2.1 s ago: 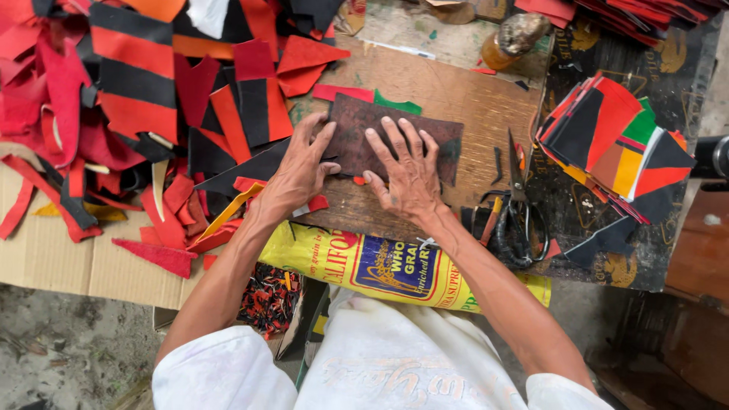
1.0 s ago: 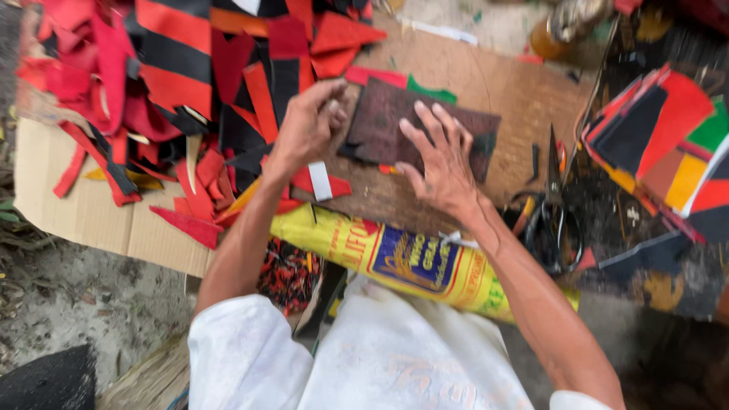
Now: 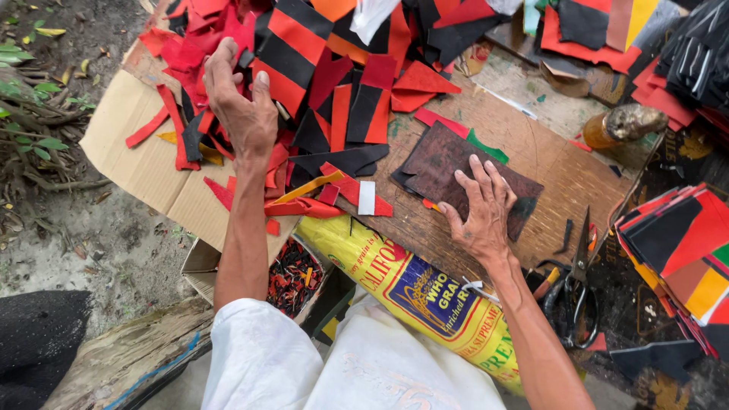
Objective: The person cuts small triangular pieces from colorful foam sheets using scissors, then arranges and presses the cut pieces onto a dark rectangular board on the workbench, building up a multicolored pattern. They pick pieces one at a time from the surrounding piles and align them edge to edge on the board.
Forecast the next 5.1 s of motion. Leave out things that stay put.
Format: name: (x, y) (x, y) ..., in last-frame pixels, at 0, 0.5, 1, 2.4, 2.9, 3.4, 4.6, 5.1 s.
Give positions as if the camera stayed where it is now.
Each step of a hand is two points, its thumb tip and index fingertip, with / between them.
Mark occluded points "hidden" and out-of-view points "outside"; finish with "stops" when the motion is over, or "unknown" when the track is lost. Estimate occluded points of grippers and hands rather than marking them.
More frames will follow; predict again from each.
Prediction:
red and black striped piece: (289, 52) (287, 41) (303, 73) (238, 60) stops
white plastic bag: (376, 16) (376, 16) (376, 16) outside hidden hidden hidden hidden
black piece with red triangle: (461, 23) (461, 23) (461, 23) (461, 23) (461, 23) (461, 23) (437, 10) (423, 17)
left hand: (260, 74)/(235, 40) (288, 79)/(256, 40) (299, 96)/(290, 56) outside unknown
right hand: (442, 207)/(458, 174) (443, 202)/(459, 169) (439, 201)/(455, 169) (432, 198)/(448, 165) (426, 200)/(444, 166) (422, 204)/(440, 169) (414, 210)/(433, 178) (435, 206)/(436, 182)

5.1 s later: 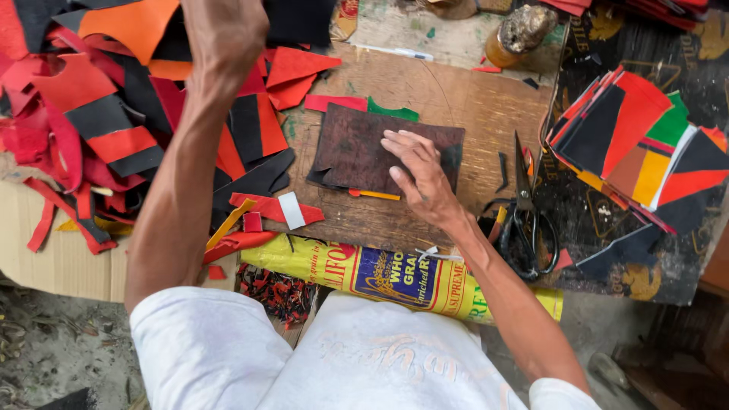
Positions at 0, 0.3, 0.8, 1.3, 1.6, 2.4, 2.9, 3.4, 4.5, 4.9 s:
black piece with red triangle: outside outside outside outside (406, 120) (504, 174) (492, 173) (468, 170) stops
right hand: (394, 173)/(385, 147) (391, 168)/(385, 143) (388, 168)/(383, 143) (391, 166)/(385, 142) (417, 147)/(413, 129) (506, 200)/(518, 179) (497, 198)/(509, 168) (471, 192)/(477, 164) (469, 184)/(473, 162) (468, 183)/(472, 162)

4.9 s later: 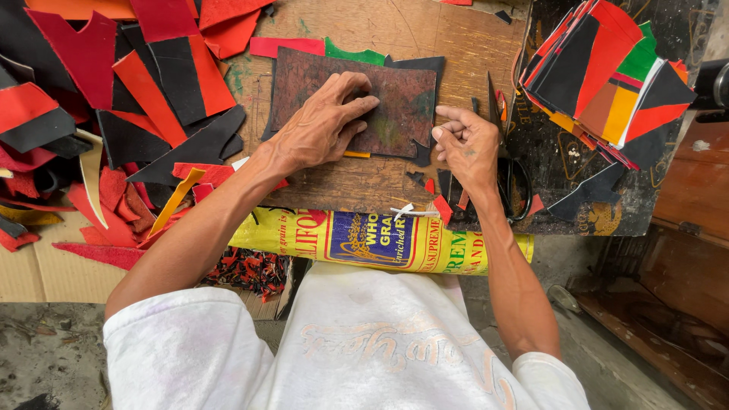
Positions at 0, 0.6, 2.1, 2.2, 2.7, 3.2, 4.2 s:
black piece with red triangle: (436, 114) (433, 109) (441, 102) (442, 99) (441, 107) (438, 70) (440, 65)
left hand: (359, 127)/(375, 102) (359, 127)/(379, 104) (363, 127)/(383, 104) (364, 126)/(383, 103) (368, 126)/(388, 105) (371, 126)/(389, 104) (298, 119)/(278, 94)
right hand: (435, 132)/(439, 109) (435, 132)/(435, 109) (410, 161)/(434, 110) (420, 155)/(440, 107) (455, 129)/(447, 91) (412, 130)/(414, 97) (337, 144)/(353, 74)

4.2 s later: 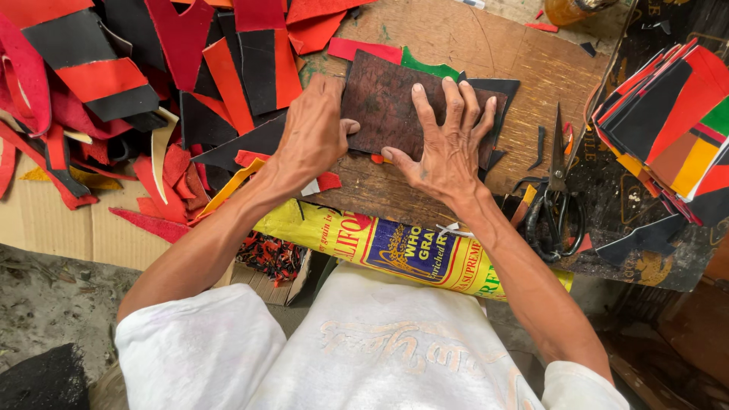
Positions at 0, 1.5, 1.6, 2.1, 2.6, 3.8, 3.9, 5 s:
left hand: (350, 125)/(336, 98) (332, 134)/(334, 112) (334, 133)/(335, 111) (342, 116)/(357, 71) (338, 131)/(355, 76) stops
right hand: (385, 154)/(415, 89) (401, 112)/(408, 67) (401, 112)/(407, 68) (404, 117)/(416, 75) (458, 165)/(468, 121) (469, 176)/(481, 127) (472, 174)/(484, 127) (474, 160)/(486, 121)

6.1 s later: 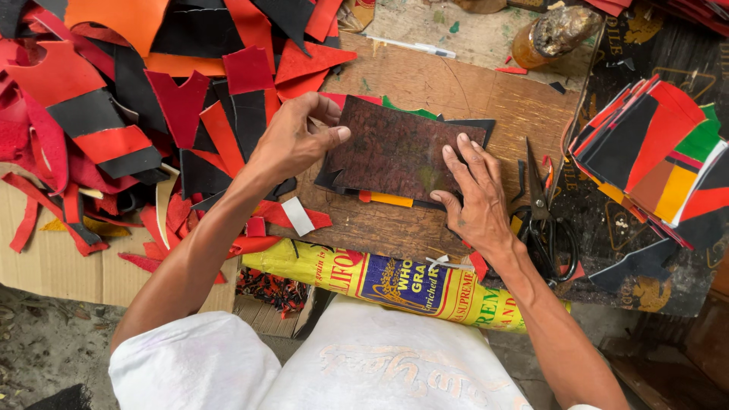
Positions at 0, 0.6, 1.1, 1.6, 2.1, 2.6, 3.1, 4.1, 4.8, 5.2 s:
dark brown rectangular board: (406, 153) (485, 184) (403, 154) (401, 158) (396, 159) (398, 156) (397, 153) hidden (395, 150) (393, 153)
left hand: (352, 131)/(339, 109) (555, 140)/(566, 82) (338, 142)/(325, 110) (329, 145)/(324, 131) (327, 149)/(322, 134) (334, 149)/(318, 131) (323, 193)/(315, 153) (317, 187)/(315, 151) (310, 173)/(306, 167) (311, 174)/(310, 165)
right hand: (435, 194)/(445, 149) (469, 205)/(468, 187) (438, 196)/(443, 152) (451, 194)/(460, 147) (444, 197)/(452, 150) (398, 187)/(404, 158) (390, 206)/(386, 163) unknown

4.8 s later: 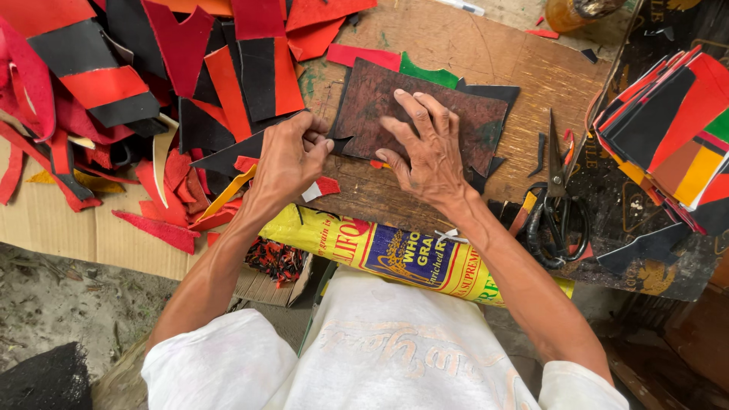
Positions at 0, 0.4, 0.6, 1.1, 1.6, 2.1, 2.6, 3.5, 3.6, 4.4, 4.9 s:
left hand: (327, 139)/(323, 132) (328, 140)/(326, 130) (326, 138)/(326, 125) (325, 135)/(325, 122) (325, 136)/(325, 121) (322, 137)/(325, 124) (321, 133)/(323, 115) (330, 137)/(343, 105) (334, 134)/(342, 105) (335, 147)/(342, 101) (340, 150)/(347, 93)
right hand: (379, 155)/(386, 124) (366, 150)/(371, 114) (365, 150)/(368, 103) (365, 143)/(368, 99) (356, 151)/(361, 97) (356, 153)/(356, 98) (356, 152)/(355, 100) (352, 155)/(357, 96) (353, 155)/(356, 95) (350, 157)/(357, 94) (363, 158)/(374, 103)

